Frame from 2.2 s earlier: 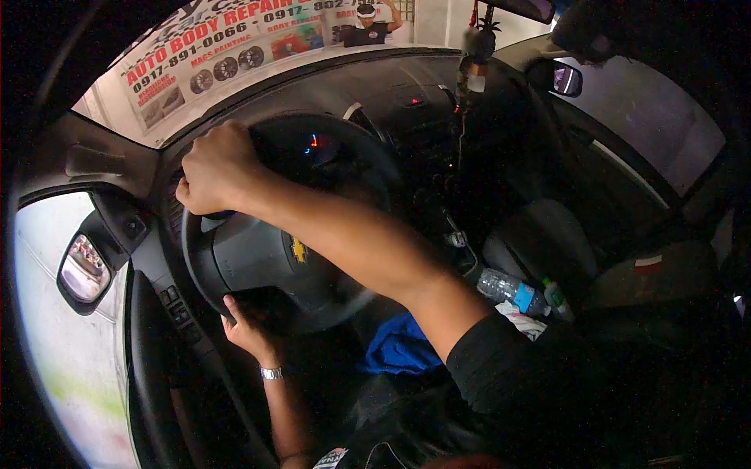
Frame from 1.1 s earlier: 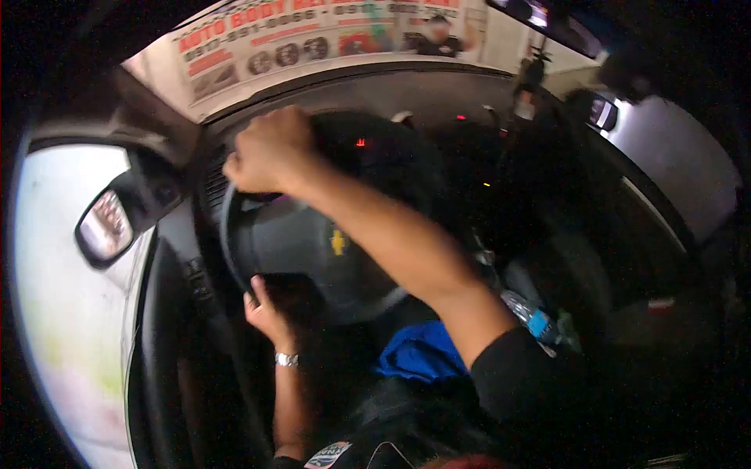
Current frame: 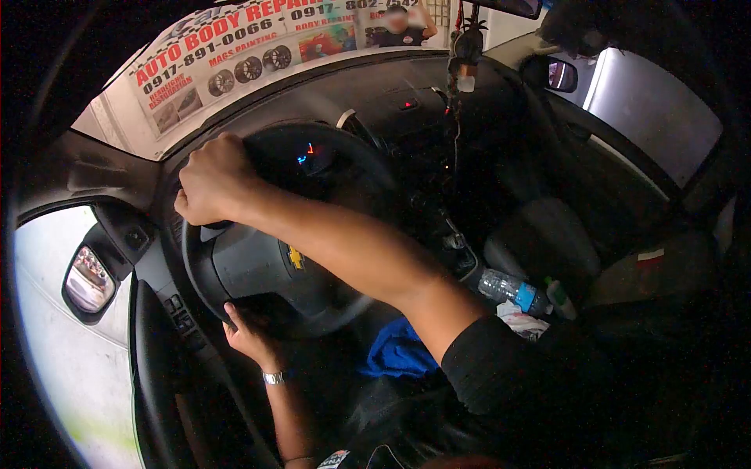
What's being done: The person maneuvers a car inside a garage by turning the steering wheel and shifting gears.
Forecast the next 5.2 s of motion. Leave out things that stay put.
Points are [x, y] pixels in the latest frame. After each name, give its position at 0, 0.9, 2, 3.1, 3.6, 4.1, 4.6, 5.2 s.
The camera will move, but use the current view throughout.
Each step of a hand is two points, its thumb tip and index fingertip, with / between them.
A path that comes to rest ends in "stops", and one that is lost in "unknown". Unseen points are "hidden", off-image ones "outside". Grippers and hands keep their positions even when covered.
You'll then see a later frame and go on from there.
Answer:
gear shift lever with round knob: [455, 240] [455, 240] [455, 240] [458, 240] [461, 250] [469, 247] [470, 245] [487, 235]
left hand: [223, 303]/[241, 315] [222, 302]/[242, 312] [223, 298]/[236, 307] [262, 321]/[275, 316] [265, 321]/[278, 314] [270, 322]/[281, 313] [268, 320]/[285, 312] [265, 319]/[285, 312]
right hand: [185, 197]/[204, 187] [185, 192]/[204, 182] [191, 188]/[216, 173] [459, 249]/[464, 231] [443, 241]/[449, 245] [452, 238]/[461, 241] [454, 238]/[461, 241] [472, 228]/[477, 233]

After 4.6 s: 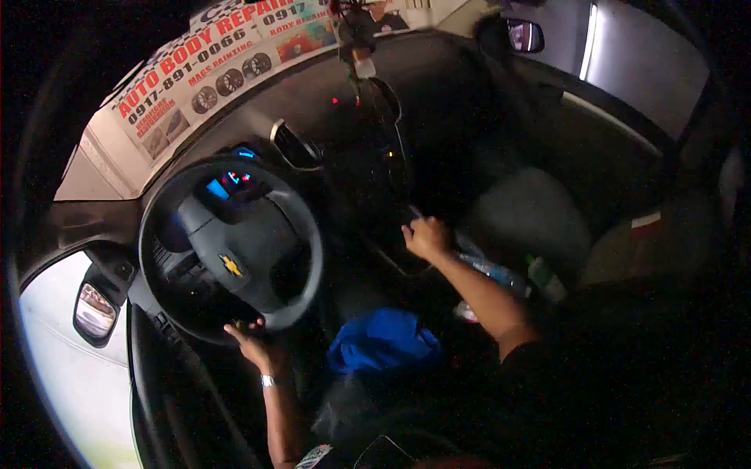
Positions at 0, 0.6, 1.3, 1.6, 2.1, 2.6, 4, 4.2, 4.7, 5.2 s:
black Chevrolet steering wheel: [231, 250] [231, 250] [228, 251] [227, 252] [258, 246] [263, 243] [258, 229] [230, 250] [224, 249] [232, 246]
gear shift lever with round knob: [421, 234] [445, 220] [440, 235] [444, 237] [451, 240] stops
left hand: [224, 327]/[242, 318] [218, 326]/[239, 318] [143, 230]/[146, 222] [309, 165]/[302, 169] [362, 228]/[357, 224] [367, 221]/[361, 213] [338, 286]/[340, 278] [331, 307]/[333, 299] [298, 309]/[291, 301] [179, 317]/[176, 315]
right hand: [403, 229]/[413, 231] [428, 215]/[435, 219] [431, 231]/[437, 220] [195, 179]/[185, 152] [479, 148]/[487, 139] [692, 145]/[687, 149] [242, 201]/[233, 155] [194, 194]/[202, 163] [201, 191]/[221, 164] [270, 187]/[288, 174]

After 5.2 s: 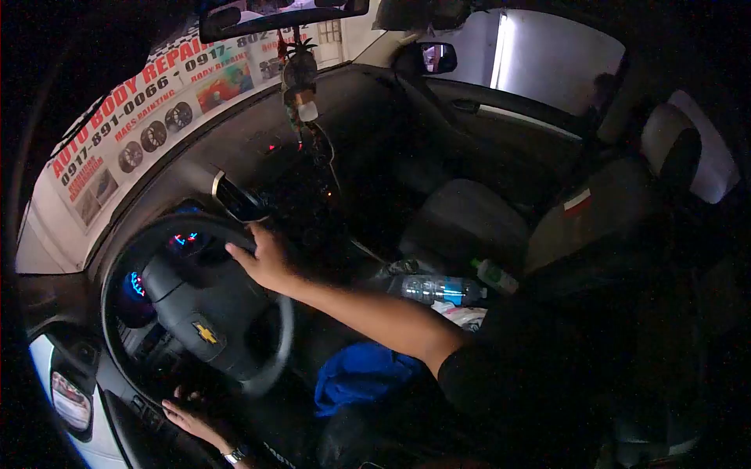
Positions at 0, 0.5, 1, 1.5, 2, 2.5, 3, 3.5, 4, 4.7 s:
black Chevrolet steering wheel: [197, 312] [195, 320] [198, 317] [194, 315] [195, 314] [193, 313] [186, 307] [193, 296] stops
left hand: [159, 398]/[155, 396] [105, 351]/[97, 340] [191, 205]/[184, 209] [315, 301]/[307, 294] [120, 315]/[99, 299] [198, 201]/[190, 208] [304, 359]/[302, 354] [114, 233]/[113, 252] [243, 221]/[240, 221] [263, 243]/[263, 239]
right hand: [227, 244]/[242, 228] [272, 307]/[286, 299] [235, 422]/[252, 409] [125, 291]/[122, 253] [246, 249]/[254, 247] [271, 412]/[276, 407] [163, 240]/[170, 211] [245, 257]/[258, 245] [263, 342]/[265, 351] [263, 323]/[259, 324]

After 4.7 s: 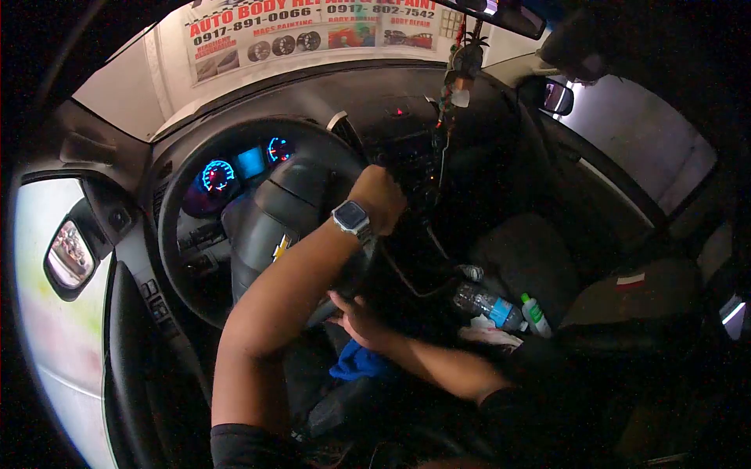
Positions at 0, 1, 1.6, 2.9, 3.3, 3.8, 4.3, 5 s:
black Chevrolet steering wheel: [270, 227] [270, 228] [269, 224] [260, 221] [260, 221] [258, 214] stops
left hand: [378, 218]/[378, 213] [387, 258]/[386, 257] [352, 322]/[353, 319] [232, 104]/[216, 141] [224, 108]/[211, 146] [225, 104]/[208, 140] stops
right hand: [333, 293]/[325, 289] [341, 299]/[346, 295] [306, 146]/[326, 129] [340, 157]/[364, 150] [337, 154]/[359, 147] [321, 150]/[337, 146] stops

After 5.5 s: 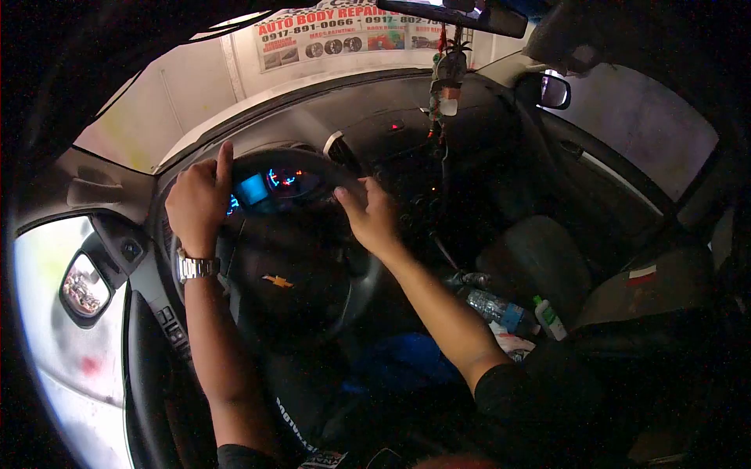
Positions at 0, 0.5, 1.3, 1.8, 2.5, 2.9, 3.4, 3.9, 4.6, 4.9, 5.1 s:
left hand: [229, 146]/[216, 184] [199, 188]/[191, 207] [317, 359]/[317, 352] [319, 167]/[303, 157] [207, 193]/[198, 201] [213, 186]/[201, 192] [233, 156]/[218, 175] [369, 190]/[355, 189] [345, 353]/[347, 350] [208, 173]/[196, 184] [276, 134]/[254, 160]
right hand: [336, 191]/[353, 184] [344, 196]/[356, 185] [231, 168]/[264, 168] [211, 350]/[210, 335] [342, 190]/[353, 171] [346, 197]/[357, 181] [361, 219]/[373, 206] [329, 343]/[330, 350] [306, 182]/[323, 165] [353, 256]/[372, 245] [340, 305]/[339, 304]

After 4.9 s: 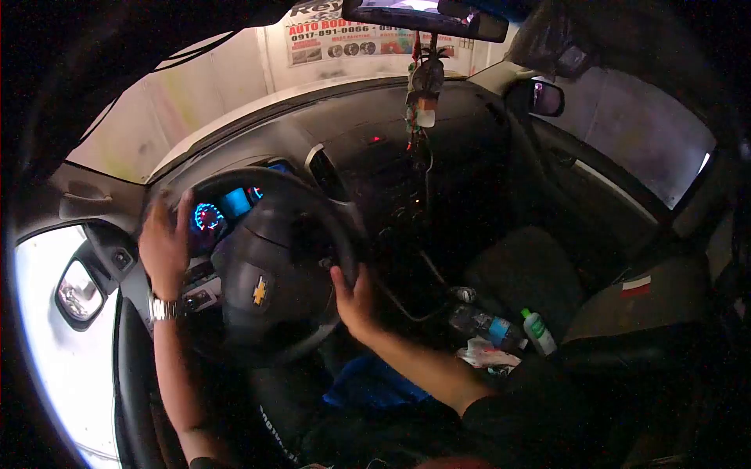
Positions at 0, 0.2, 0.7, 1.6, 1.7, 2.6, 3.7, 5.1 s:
black Chevrolet steering wheel: [257, 267] [255, 269] [255, 268] [256, 272] [264, 270] [227, 259] [233, 283] [218, 417]
left hand: [186, 191]/[177, 201] [251, 151]/[232, 176] [357, 209]/[346, 214] [396, 218]/[395, 208] [395, 216]/[393, 208] [117, 278]/[112, 269] [141, 325]/[134, 299] [124, 448]/[104, 408]
right hand: [332, 270]/[353, 259] [321, 319]/[321, 318] [207, 223]/[215, 208] [226, 195]/[255, 164] [232, 184]/[262, 155] [273, 157]/[293, 136] [262, 171]/[287, 163] [201, 287]/[244, 226]

